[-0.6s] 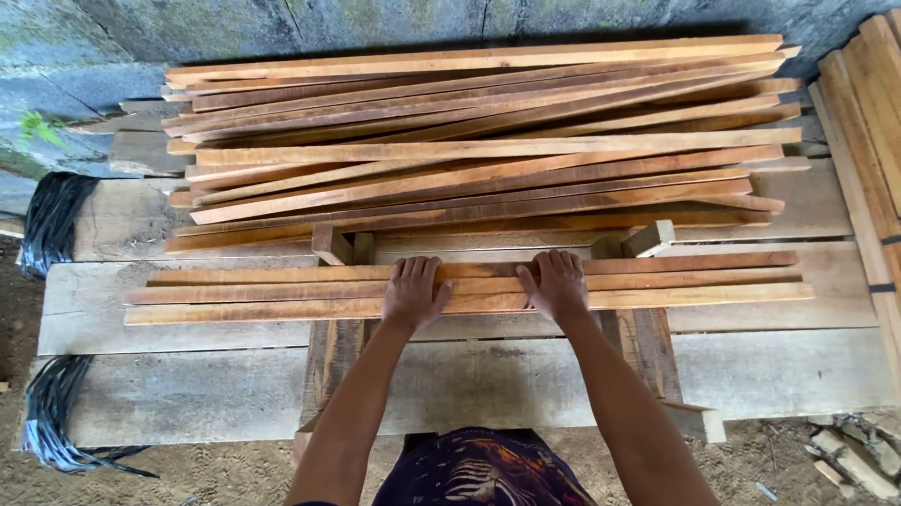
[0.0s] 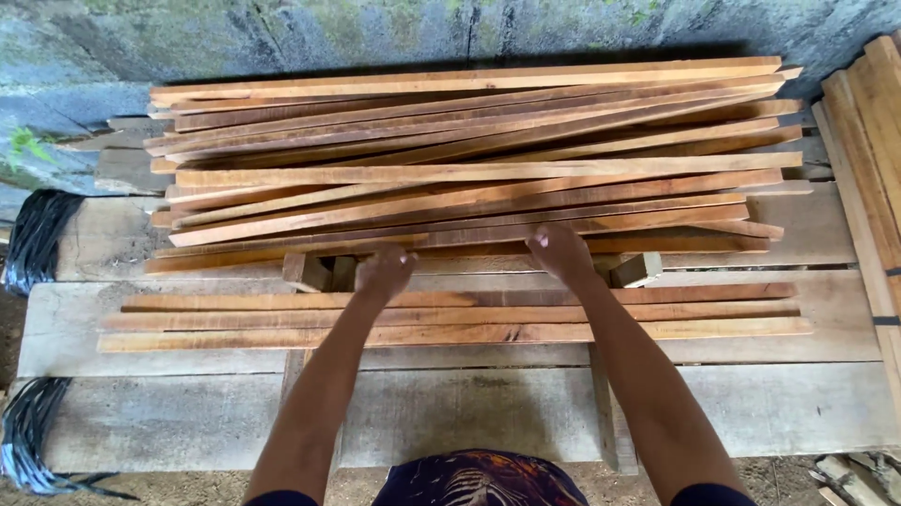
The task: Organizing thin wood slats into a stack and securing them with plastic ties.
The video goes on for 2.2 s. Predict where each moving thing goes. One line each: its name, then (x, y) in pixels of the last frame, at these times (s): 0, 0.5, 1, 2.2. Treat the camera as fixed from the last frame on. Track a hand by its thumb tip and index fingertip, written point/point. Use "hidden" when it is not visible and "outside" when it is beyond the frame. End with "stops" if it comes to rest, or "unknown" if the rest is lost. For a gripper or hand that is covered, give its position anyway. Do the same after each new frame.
long thin light-brown wood slat: (459, 197) (461, 200) (454, 210) (478, 252)
left hand: (410, 261)/(403, 263) (391, 219)/(381, 200) (383, 219)/(382, 211) (379, 273)/(349, 249)
right hand: (530, 242)/(536, 242) (543, 198)/(539, 180) (558, 198)/(559, 180) (557, 263)/(575, 233)

